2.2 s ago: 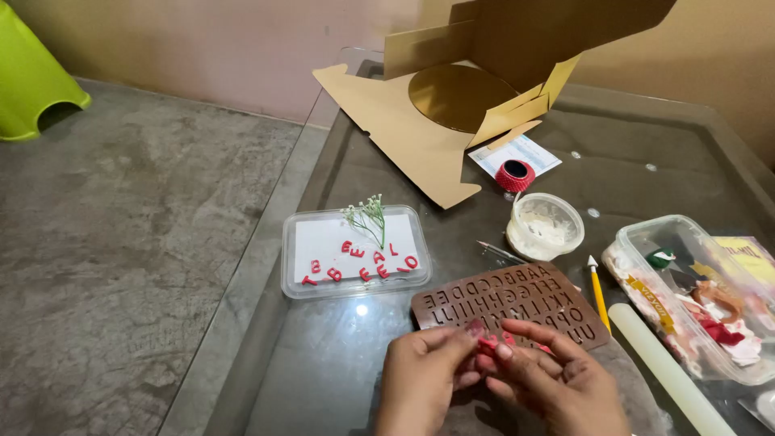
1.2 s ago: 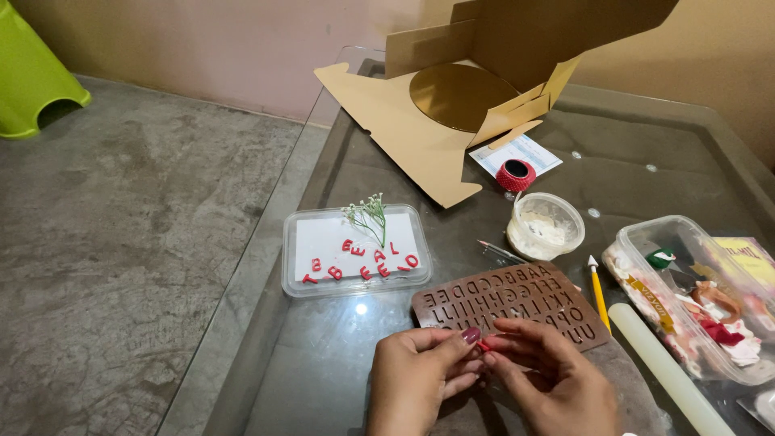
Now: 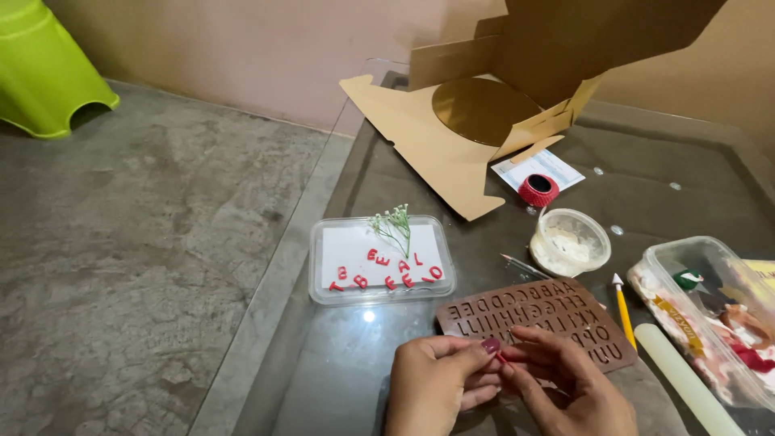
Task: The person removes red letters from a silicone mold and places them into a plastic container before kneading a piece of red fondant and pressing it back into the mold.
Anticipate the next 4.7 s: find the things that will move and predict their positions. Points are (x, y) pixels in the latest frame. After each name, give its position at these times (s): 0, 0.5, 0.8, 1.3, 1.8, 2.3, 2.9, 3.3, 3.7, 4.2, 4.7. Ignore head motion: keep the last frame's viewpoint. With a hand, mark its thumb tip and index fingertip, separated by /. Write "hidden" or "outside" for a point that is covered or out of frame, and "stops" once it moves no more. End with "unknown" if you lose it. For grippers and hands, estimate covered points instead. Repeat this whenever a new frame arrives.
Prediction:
red fondant letter T: (501, 358) (500, 356) (494, 352) (398, 276) (374, 268) stops
left hand: (481, 345)/(489, 349) (484, 343)/(489, 350) (474, 336)/(483, 351) (269, 268)/(307, 237) (284, 272)/(318, 241) (307, 269)/(336, 245) (452, 335)/(416, 316) (389, 305)/(402, 313) (352, 286)/(366, 307) (360, 294)/(373, 307) (382, 291)/(387, 309)
right hand: (514, 371)/(521, 330) (512, 364)/(520, 325) (504, 362)/(517, 325) (403, 280)/(406, 245) (377, 268)/(379, 247) (382, 270)/(379, 246) (538, 323)/(544, 306) (428, 306)/(412, 280) (394, 293)/(376, 272) (394, 295)/(376, 274) (412, 282)/(396, 262)

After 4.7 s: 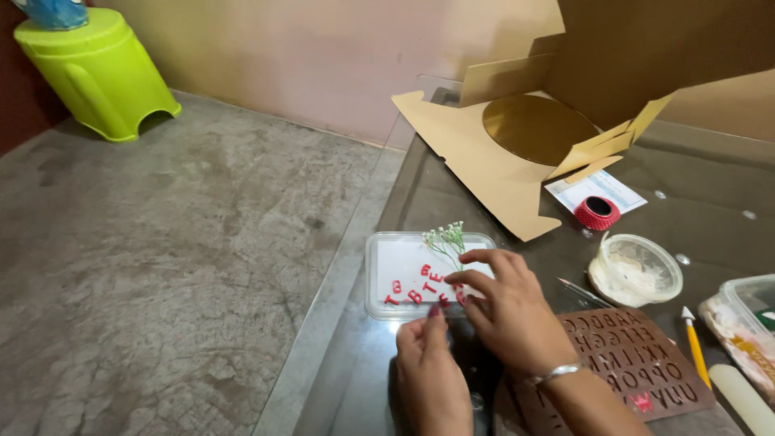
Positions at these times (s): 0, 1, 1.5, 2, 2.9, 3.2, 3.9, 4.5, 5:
brown silicone alphabet mold: (612, 365) (652, 394) (656, 417) (649, 417) (653, 403) (647, 404) (641, 409) stops
red fondant letter S: hidden (602, 416) (605, 430) (596, 424) (601, 412) (601, 420) (606, 430) (598, 431) (594, 431)
red fondant letter S: hidden (614, 412) (618, 431) (612, 427) (614, 416) hidden hidden hidden hidden
left hand: (435, 308)/(437, 327) (563, 420)/(536, 326) (558, 424)/(546, 358) (559, 409)/(526, 369) (572, 415)/(551, 400) (568, 416)/(547, 402) (556, 430)/(545, 378) (554, 434)/(557, 376) (555, 435)/(567, 370)
right hand: (467, 302)/(451, 280) (661, 424)/(648, 388) (698, 429)/(686, 395) (682, 424)/(666, 387) (595, 434)/(595, 378) outside/(594, 385) outside/(595, 403) (592, 432)/(597, 399) outside/(595, 405)

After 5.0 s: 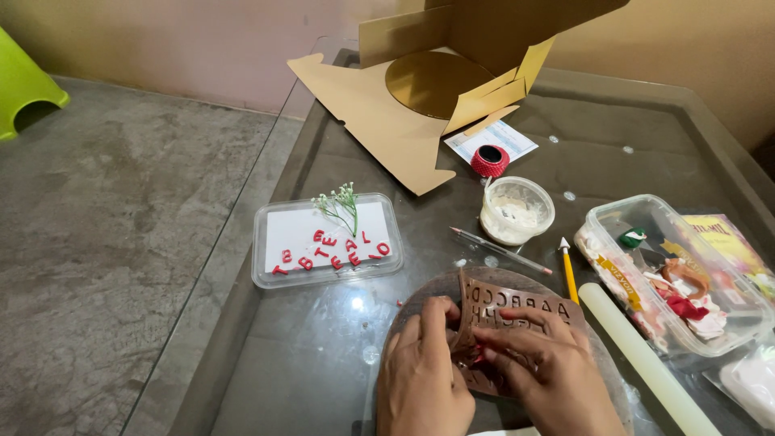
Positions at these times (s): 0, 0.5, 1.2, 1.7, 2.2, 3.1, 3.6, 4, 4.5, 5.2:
red fondant letter S: (477, 355) (482, 356) (468, 336) (461, 334) (466, 334) (465, 352) (484, 342) (601, 308) (617, 297) (671, 305)
left hand: (441, 365)/(448, 305) (444, 364)/(447, 310) (448, 330)/(457, 328) (439, 331)/(447, 319) (442, 335)/(447, 312) (424, 312)/(417, 296) (427, 316)/(420, 299) (438, 312)/(429, 300) (454, 318)/(446, 302) (456, 320)/(448, 304)
right hand: (493, 364)/(483, 333) (495, 353)/(490, 323) (504, 333)/(476, 316) (488, 347)/(477, 306) (494, 342)/(480, 299) (468, 371)/(463, 340) (505, 339)/(504, 325) (629, 309)/(619, 304) (644, 316)/(626, 296) (682, 323)/(693, 316)

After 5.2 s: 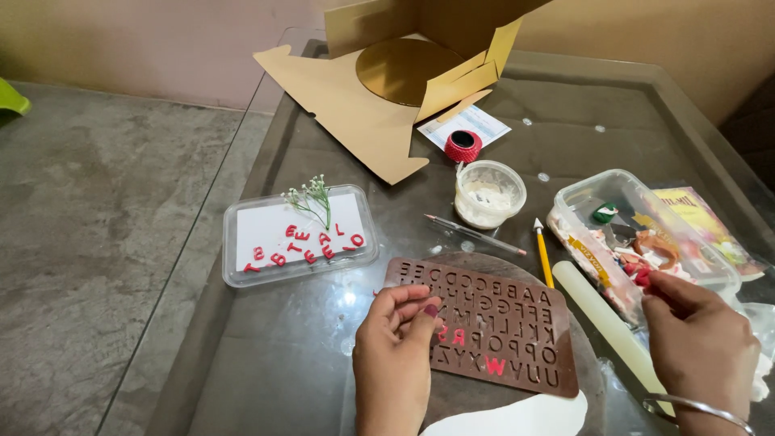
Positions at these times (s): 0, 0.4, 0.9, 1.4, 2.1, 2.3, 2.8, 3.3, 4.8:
red fondant letter S: (443, 333) (443, 333) (443, 333) (445, 333) (448, 336) (452, 337) (462, 336) stops
left hand: (432, 307)/(424, 291) (430, 303)/(422, 291) (423, 327)/(403, 298) (418, 335)/(374, 309) (438, 341)/(411, 325) (435, 341)/(411, 316) (438, 334)/(409, 293) (438, 337)/(409, 280) (439, 346)/(408, 280)
right hand: (652, 295)/(663, 288) (655, 304)/(652, 294) (545, 294)/(559, 271) (445, 355)/(443, 304) (446, 356)/(445, 302) (446, 358)/(446, 306) (449, 355)/(449, 310) (447, 349)/(450, 304) (453, 356)/(450, 305)

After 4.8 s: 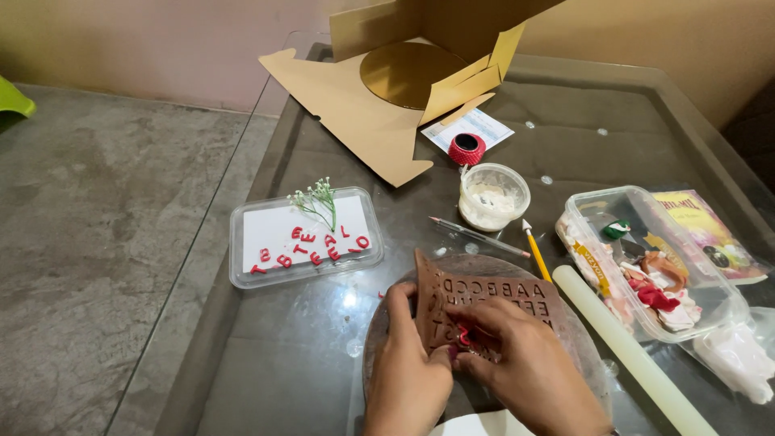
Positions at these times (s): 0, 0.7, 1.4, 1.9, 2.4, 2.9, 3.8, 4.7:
brown silicone alphabet mold: (481, 312) (475, 312) (466, 319) stops
red fondant letter S: (464, 337) (464, 333) (452, 310) (441, 306) (431, 303) (444, 320) (430, 328) (421, 356)
left hand: (442, 347)/(411, 281) (438, 348)/(409, 284) (417, 301)/(426, 287) (401, 307)/(420, 297) (402, 298)/(425, 299) (430, 309)/(432, 306) (392, 294)/(425, 303) (408, 288)/(417, 290)
right hand: (456, 358)/(453, 307) (461, 342)/(454, 306) (488, 313)/(463, 295) (451, 327)/(436, 283) (455, 317)/(446, 281) (451, 321)/(450, 309) (433, 338)/(435, 312) (438, 359)/(427, 335)

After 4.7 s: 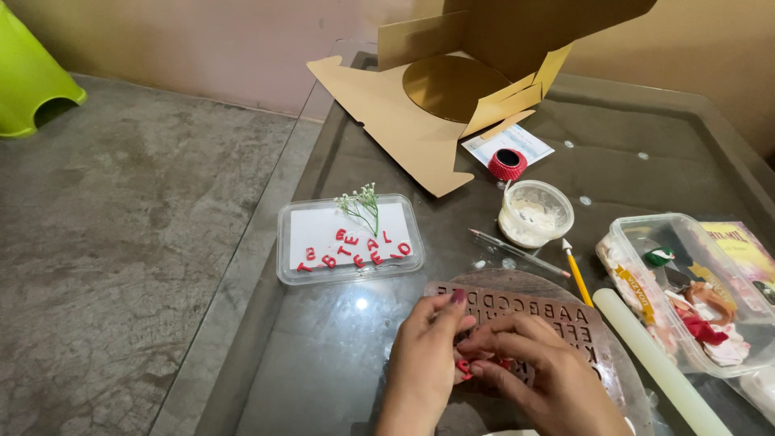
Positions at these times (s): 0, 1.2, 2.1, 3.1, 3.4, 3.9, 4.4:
brown silicone alphabet mold: (515, 339) (515, 339) (515, 339) (515, 339) (506, 333) (536, 344) (514, 335)
red fondant letter S: (464, 368) (408, 242) (322, 237) stops
left hand: (456, 299)/(461, 301) (292, 231)/(322, 196) (247, 236)/(275, 205) (431, 297)/(410, 296) (462, 342)/(421, 311) (487, 353)/(457, 288) (510, 361)/(495, 320)
right hand: (482, 373)/(472, 348) (417, 245)/(418, 229) (331, 232)/(328, 227) (476, 273)/(474, 250) (537, 340)/(533, 308) (535, 361)/(528, 318) (531, 359)/(527, 321)

